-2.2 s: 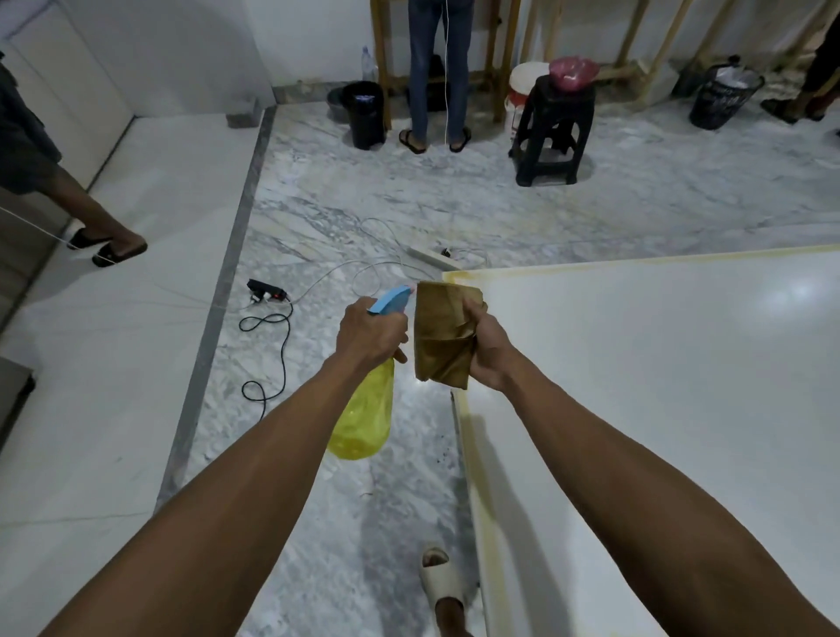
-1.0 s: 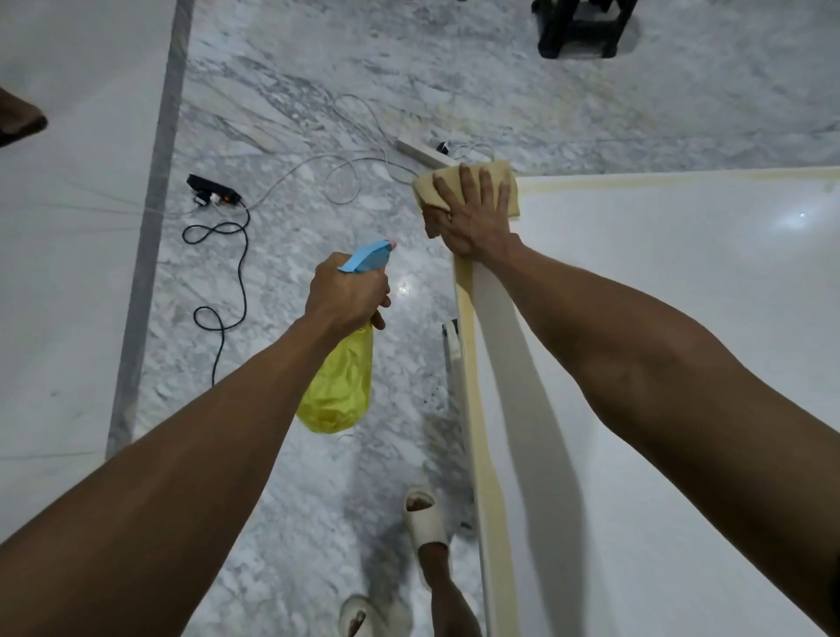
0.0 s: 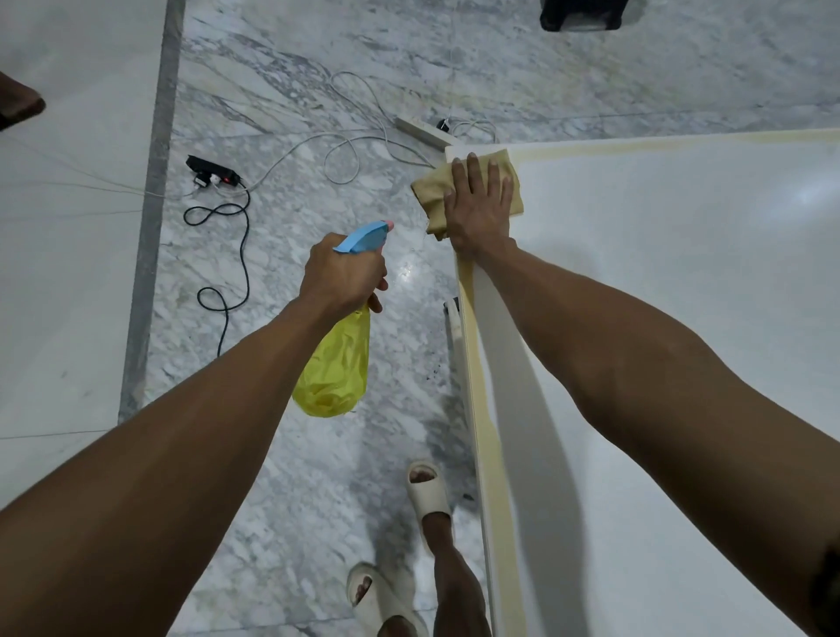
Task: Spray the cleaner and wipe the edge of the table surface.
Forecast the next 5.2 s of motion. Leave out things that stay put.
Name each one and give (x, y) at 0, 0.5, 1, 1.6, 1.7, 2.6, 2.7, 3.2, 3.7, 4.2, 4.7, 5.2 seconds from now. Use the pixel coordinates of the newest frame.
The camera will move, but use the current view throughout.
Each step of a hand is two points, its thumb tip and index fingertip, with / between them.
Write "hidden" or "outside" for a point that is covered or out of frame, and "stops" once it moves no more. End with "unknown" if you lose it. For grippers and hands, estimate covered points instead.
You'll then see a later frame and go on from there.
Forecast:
yellow spray bottle with blue nozzle: (343, 334) (350, 435) outside outside outside outside outside (238, 623) (252, 378) (302, 206) (323, 189) (311, 221)
folded tan cloth: (467, 193) (479, 307) (501, 466) (518, 626) outside outside outside (459, 454) (433, 252) (447, 118) (519, 53) (472, 161)
left hand: (375, 266)/(392, 243) (395, 375)/(403, 338) (419, 597)/(426, 544) outside outside outside outside (321, 562)/(345, 490) (314, 293)/(320, 268) (361, 116)/(367, 124) (375, 116)/(378, 127) (351, 150)/(352, 165)
right hand: (453, 191)/(463, 164) (465, 312)/(476, 276) (482, 480)/(496, 433) outside/(504, 596) outside/(505, 609) outside outside (553, 430)/(452, 401) (465, 232)/(394, 228) (481, 93)/(424, 90) (522, 32)/(533, 40) (444, 147)/(458, 141)

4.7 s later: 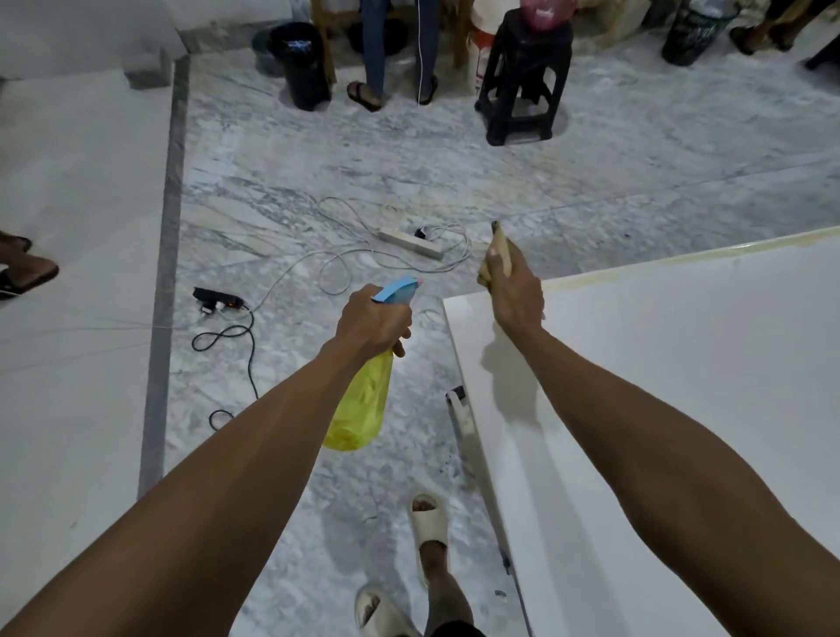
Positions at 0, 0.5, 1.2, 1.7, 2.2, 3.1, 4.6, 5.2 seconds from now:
yellow spray bottle with blue nozzle: (366, 377) (350, 388) (382, 413) (371, 456) (401, 561) outside outside outside
folded tan cloth: (495, 255) (464, 306) (466, 314) (474, 339) (504, 435) outside outside outside
left hand: (401, 320)/(402, 322) (375, 328)/(377, 336) (410, 358)/(413, 365) (403, 403)/(407, 409) (441, 513)/(450, 494) outside outside outside
right hand: (497, 249)/(503, 241) (442, 301)/(450, 289) (444, 318)/(463, 293) (450, 358)/(468, 322) (477, 453)/(499, 415) outside/(555, 631) outside outside

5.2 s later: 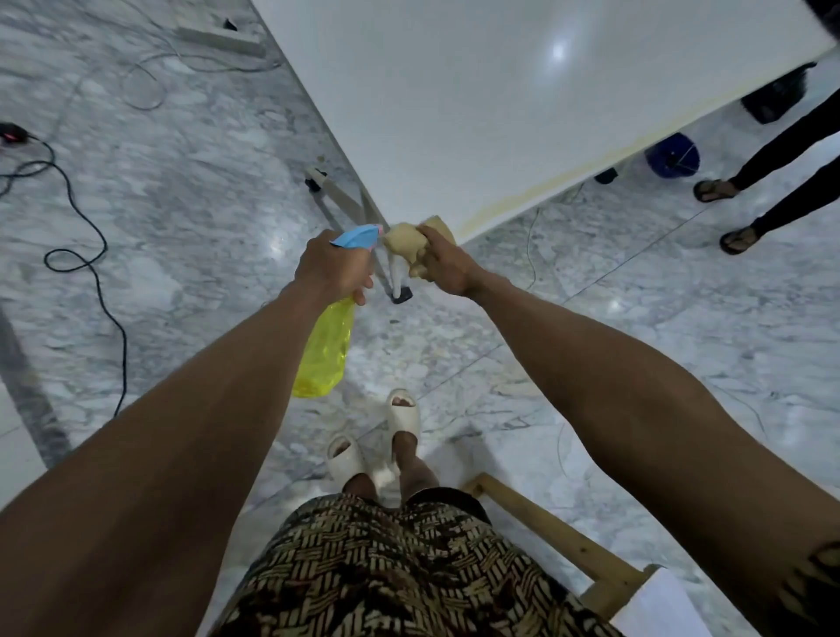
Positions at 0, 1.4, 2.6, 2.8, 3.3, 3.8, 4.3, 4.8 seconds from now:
yellow spray bottle with blue nozzle: (332, 324) (444, 178) (547, 255) (551, 286) (541, 305) (552, 290) (603, 261) (665, 217)
folded tan cloth: (417, 243) (442, 81) (410, 124) (407, 196) (411, 234) (422, 226) (500, 195) (578, 153)
left hand: (366, 260)/(369, 266) (436, 93)/(436, 88) (494, 224)/(470, 217) (498, 258)/(476, 261) (490, 284)/(480, 292) (509, 266)/(481, 267) (576, 228)/(554, 232) (639, 183)/(623, 190)
right hand: (427, 247)/(424, 233) (451, 28)/(416, 77) (408, 99)/(382, 133) (431, 221)/(390, 214) (432, 267)/(385, 259) (439, 251)/(404, 250) (519, 218)/(482, 211) (594, 179)/(562, 172)

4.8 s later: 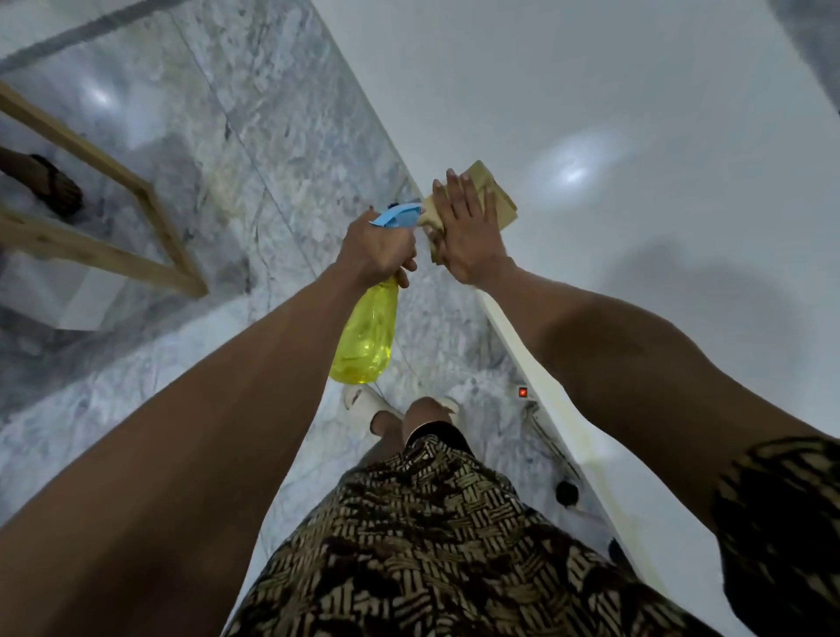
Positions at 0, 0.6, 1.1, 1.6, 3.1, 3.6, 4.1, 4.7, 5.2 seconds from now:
yellow spray bottle with blue nozzle: (373, 306) (477, 453) (538, 565) outside outside outside outside (471, 621) (262, 353)
folded tan cloth: (469, 205) (553, 340) (614, 449) (681, 566) outside outside outside (600, 491) (375, 201)
left hand: (406, 242)/(409, 243) (514, 393)/(511, 377) (577, 508)/(582, 491) outside/(632, 607) outside outside outside (530, 584)/(515, 500) (289, 254)/(307, 229)
right hand: (432, 224)/(443, 188) (518, 361)/(525, 320) (580, 468)/(588, 422) (651, 588)/(657, 540) outside outside outside (640, 448)/(569, 494) (403, 151)/(329, 179)

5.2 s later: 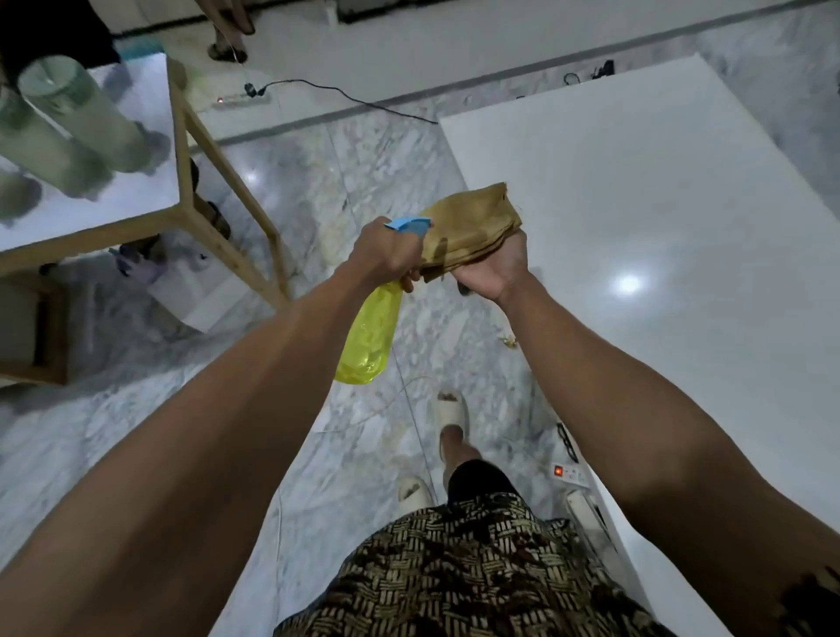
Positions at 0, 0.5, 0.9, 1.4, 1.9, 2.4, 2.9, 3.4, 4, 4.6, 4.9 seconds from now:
yellow spray bottle with blue nozzle: (375, 311) (386, 190) (378, 172) (374, 190) (381, 204) (389, 209) (425, 263) (453, 347) (496, 474) (552, 624) outside
folded tan cloth: (469, 229) (471, 137) (465, 115) (461, 124) (463, 127) (473, 151) (494, 193) (529, 268) (586, 385) (647, 515) (692, 609)
left hand: (412, 248)/(422, 240) (404, 137)/(410, 130) (400, 126)/(406, 132) (392, 148)/(397, 153) (402, 161)/(409, 171) (410, 166)/(418, 169) (445, 220)/(450, 220) (471, 305)/(485, 292) (521, 434)/(528, 430) (578, 580)/(588, 568) outside
right hand: (492, 201)/(444, 212) (500, 94)/(466, 120) (442, 112)/(459, 105) (437, 124)/(455, 109) (440, 132)/(458, 115) (451, 159)/(471, 139) (472, 206)/(493, 185) (505, 285)/(526, 260) (556, 400)/(580, 372) (613, 535)/(637, 498) (655, 630)/(680, 589)

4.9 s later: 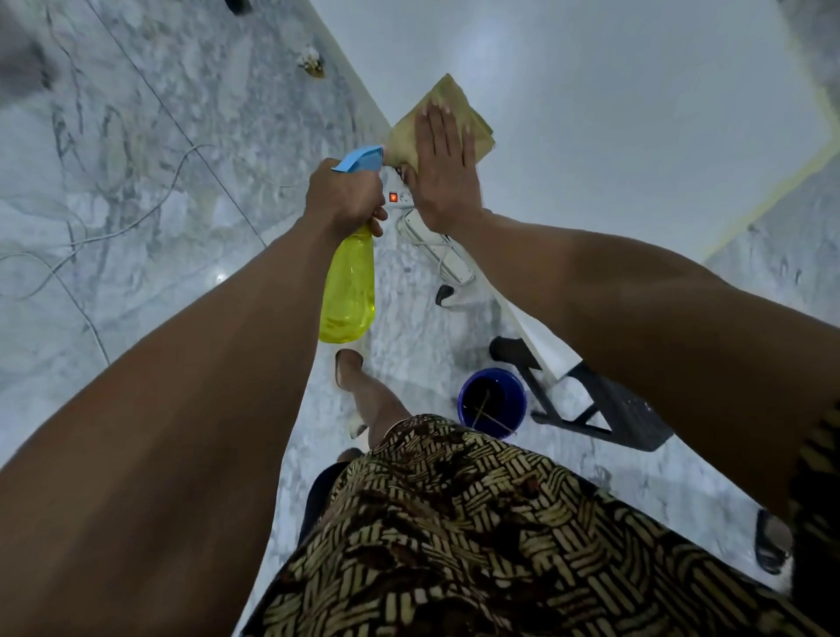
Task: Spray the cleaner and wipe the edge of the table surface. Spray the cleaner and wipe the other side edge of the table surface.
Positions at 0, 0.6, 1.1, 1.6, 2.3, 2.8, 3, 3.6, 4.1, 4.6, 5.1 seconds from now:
yellow spray bottle with blue nozzle: (349, 257) (437, 399) (465, 433) (499, 466) (683, 497) (798, 351) (809, 271) (791, 180) (823, 110) (747, 115) (769, 98)
folded tan cloth: (440, 129) (519, 254) (540, 295) (568, 344) (796, 406) outside outside outside outside outside outside
left hand: (364, 195)/(376, 200) (459, 344)/(466, 349) (487, 375)/(493, 363) (525, 410)/(530, 409) (779, 450)/(801, 399) outside outside outside outside (822, 84)/(835, 83) outside/(838, 70)
right hand: (409, 164)/(431, 119) (493, 294)/(505, 249) (526, 337)/(524, 292) (558, 392)/(549, 343) outside/(792, 371) outside outside outside outside outside/(833, 147) outside

